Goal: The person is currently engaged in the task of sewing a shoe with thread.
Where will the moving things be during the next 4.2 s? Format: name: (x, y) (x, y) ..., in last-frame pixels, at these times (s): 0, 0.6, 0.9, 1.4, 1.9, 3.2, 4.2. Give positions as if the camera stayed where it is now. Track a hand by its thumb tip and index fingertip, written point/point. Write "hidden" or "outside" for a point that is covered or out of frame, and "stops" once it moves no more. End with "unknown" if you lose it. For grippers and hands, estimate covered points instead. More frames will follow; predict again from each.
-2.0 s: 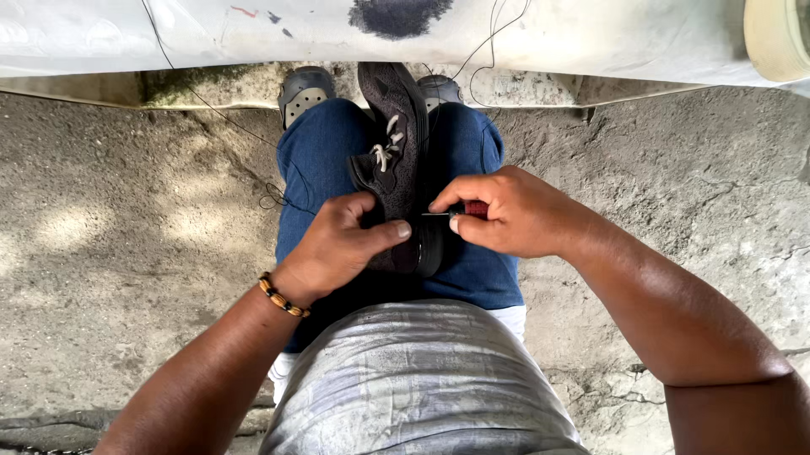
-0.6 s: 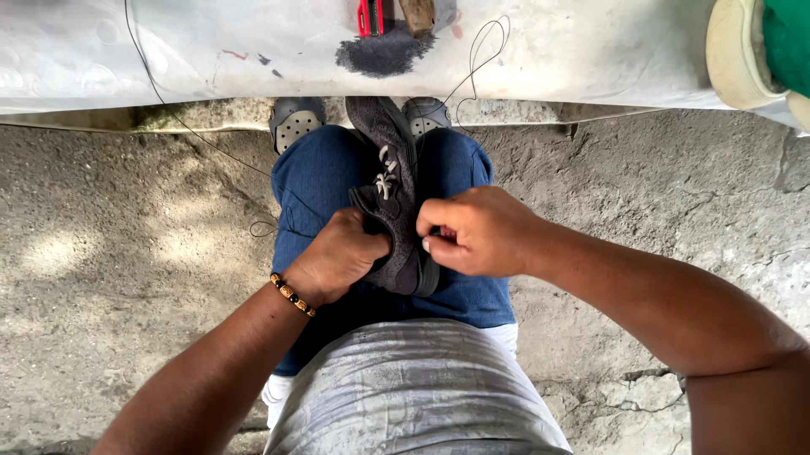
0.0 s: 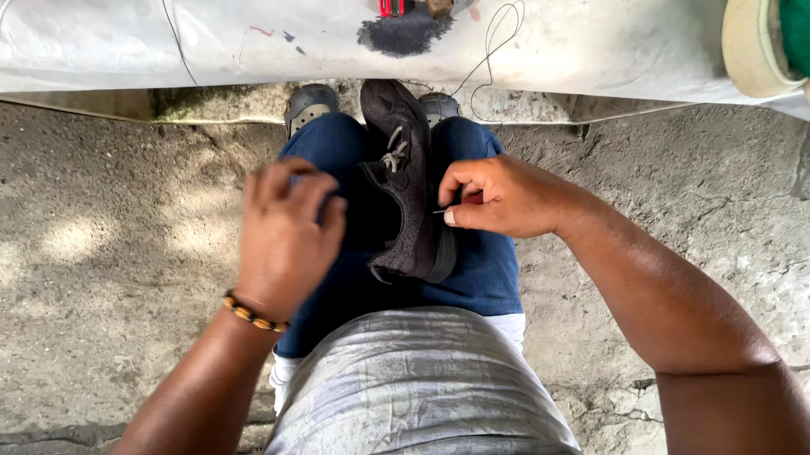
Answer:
dark lace-up sneaker: (405, 185) (417, 192) (414, 193) (418, 188) (418, 202) stops
red-handled stitching awl: (463, 201) (451, 212) (456, 218) (483, 204) (463, 212) (565, 245) (520, 190)
black sewing thread: (184, 61) (276, 176) (301, 209) (304, 206) (437, 214) (495, 228) (445, 194)
left hand: (329, 203)/(325, 187) (379, 228)/(395, 222) (401, 223)/(413, 218) (405, 224)/(412, 229) (336, 213)/(340, 200) (461, 224)/(462, 207) (413, 176)/(437, 153)
right hand: (451, 220)/(450, 210) (447, 224)/(450, 209) (444, 232)/(451, 211) (447, 229)/(491, 206) (475, 223)/(456, 215) (571, 254)/(525, 249) (468, 209)/(463, 195)

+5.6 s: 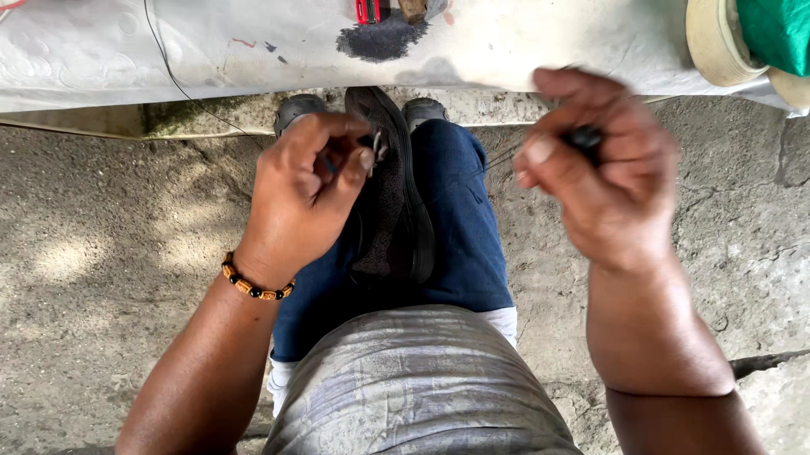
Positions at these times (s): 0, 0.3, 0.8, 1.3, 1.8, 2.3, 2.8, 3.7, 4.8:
red-handled stitching awl: (583, 139) (714, 74) (452, 198) (486, 183) (461, 212) (448, 220) (496, 191) (447, 231) (451, 216)
black sewing thread: (500, 158) (517, 143) (478, 100) (433, 210) (422, 210) (424, 218) (449, 195) (170, 78) (170, 78)
left hand: (361, 154)/(365, 138) (343, 204)/(344, 198) (367, 222)/(372, 204) (346, 224)/(327, 243) (361, 235)/(374, 218) (348, 211)/(324, 228) (347, 220)/(319, 203) (401, 234)/(388, 243) (391, 240)/(391, 236)
right hand: (530, 145)/(534, 98) (627, 57)/(661, 20) (435, 206)/(413, 182) (455, 194)/(459, 205) (423, 232)/(431, 195) (408, 236)/(436, 228) (462, 205)/(469, 170) (448, 237)/(427, 218) (446, 232)/(427, 226)

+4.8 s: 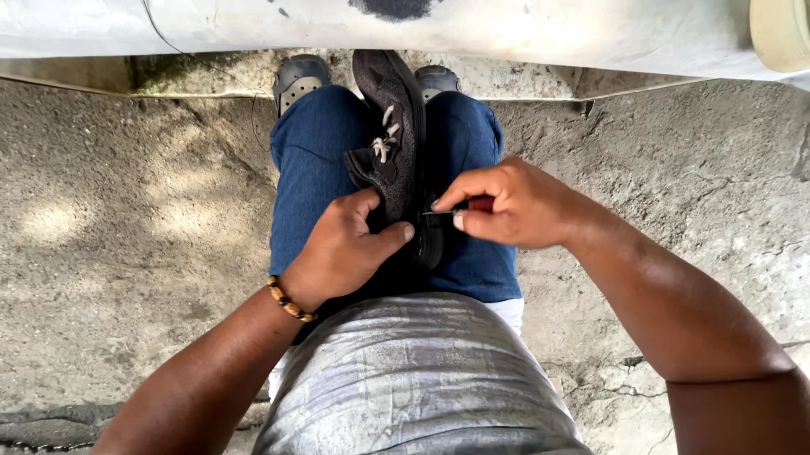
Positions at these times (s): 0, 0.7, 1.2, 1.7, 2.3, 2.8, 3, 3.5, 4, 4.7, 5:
red-handled stitching awl: (468, 207) (464, 208) (460, 208) (456, 191) (465, 196) (460, 203) (459, 200) (453, 200) (506, 190) (474, 190) (454, 184)
black sewing thread: (162, 35) (162, 35) (162, 35) (162, 35) (242, 114) (289, 174) (292, 179) (443, 197) (462, 185) (237, 105) (222, 100)
left hand: (401, 227)/(401, 222) (424, 211)/(428, 215) (413, 212)/(420, 214) (398, 200)/(403, 210) (376, 241)/(371, 244) (388, 213)/(403, 212) (391, 216)/(410, 212) (399, 204)/(388, 213) (394, 206)/(375, 223) (312, 162)/(299, 172) (312, 159)/(309, 144)
right hand: (463, 224)/(441, 216) (460, 216)/(452, 215) (447, 216)/(443, 214) (443, 214)/(448, 202) (452, 210)/(448, 194) (446, 219)/(453, 197) (444, 219)/(459, 193) (456, 211)/(448, 203) (501, 169)/(482, 170) (459, 201)/(451, 183) (462, 189)/(453, 175)

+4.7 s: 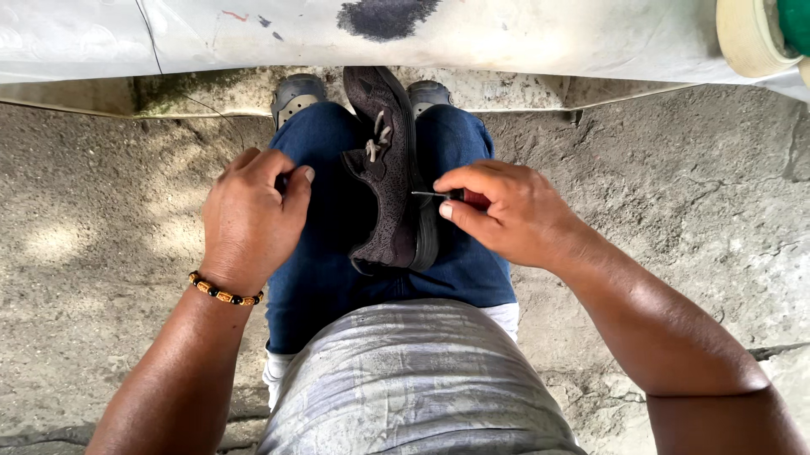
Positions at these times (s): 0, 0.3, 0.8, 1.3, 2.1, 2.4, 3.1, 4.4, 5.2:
red-handled stitching awl: (461, 195) (442, 190) (449, 192) (439, 194) (512, 243) (528, 240) (526, 186) (558, 180) (543, 124)
black sewing thread: (228, 119) (212, 114) (212, 114) (212, 114) (456, 221) (228, 126) (437, 206) (504, 162) (463, 69)
left hand: (304, 173)/(291, 183) (304, 169)/(300, 156) (363, 192)/(370, 165) (361, 198)/(372, 171) (451, 214)/(451, 199) (414, 147)/(415, 148) (434, 197)/(447, 180) (419, 122)/(425, 84) (358, 208)/(368, 195)
right hand: (446, 206)/(438, 188) (449, 195)/(440, 181) (458, 197)/(451, 186) (446, 195)/(439, 185) (508, 226)/(482, 235) (496, 260)/(484, 219) (470, 209)/(467, 192) (515, 160)/(535, 147) (500, 113)/(516, 109)

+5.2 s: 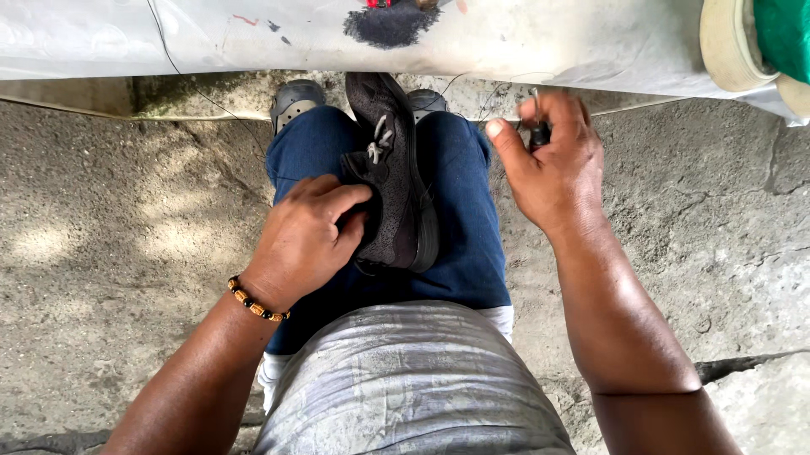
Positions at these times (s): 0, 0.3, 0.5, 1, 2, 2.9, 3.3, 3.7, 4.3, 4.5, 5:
red-handled stitching awl: (539, 131) (462, 200) (465, 194) (518, 229) (458, 212) (494, 198) (491, 209) (456, 219) (455, 215) stops
black sewing thread: (466, 76) (426, 192) (429, 198) (445, 210) (439, 209) (435, 203) (214, 104) stops
left hand: (359, 209)/(369, 197) (359, 213)/(365, 206) (351, 219)/(338, 226) (364, 221)/(375, 212) (361, 213)/(336, 219) (328, 183)/(318, 184) (415, 255)/(392, 221) (410, 222)/(395, 222) (403, 220)/(393, 225) stops
right hand: (498, 120)/(514, 117) (444, 194)/(422, 168) (447, 200)/(438, 184) (514, 203)/(495, 225) (415, 232)/(443, 214) (450, 206)/(460, 196) (483, 213)/(468, 186) (453, 228)/(438, 202) (454, 220)/(437, 203) (452, 216)/(436, 209) (450, 218)/(437, 217)

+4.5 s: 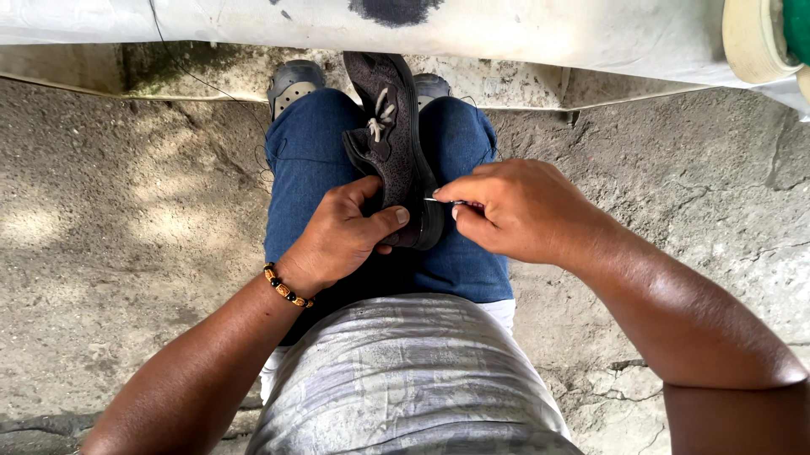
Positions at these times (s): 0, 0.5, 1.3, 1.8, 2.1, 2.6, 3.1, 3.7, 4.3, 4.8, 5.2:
red-handled stitching awl: (458, 202) (460, 201) (464, 186) (464, 190) (460, 186) (454, 190) (443, 187) (461, 174) (454, 183) (459, 189) (491, 157)
black sewing thread: (209, 86) (209, 86) (209, 86) (209, 86) (209, 86) (209, 86) (209, 86) (192, 70) (208, 78) (206, 76) (214, 82)
left hand: (405, 212)/(397, 216) (406, 211)/(396, 212) (394, 200)/(399, 196) (414, 200)/(410, 197) (412, 199)/(410, 198) (408, 201)/(406, 201) (410, 203)/(407, 204) (376, 173)/(382, 165) (370, 188)/(386, 183) (383, 198)/(409, 187) (389, 188)/(405, 177)
right hand: (457, 207)/(441, 199) (455, 209)/(442, 207) (456, 201)/(441, 194) (451, 202)/(441, 194) (444, 201)/(439, 195) (441, 200)/(437, 195) (430, 201)/(432, 196) (443, 190)/(447, 177) (447, 197)/(447, 181) (442, 207)/(452, 182) (440, 207)/(489, 168)

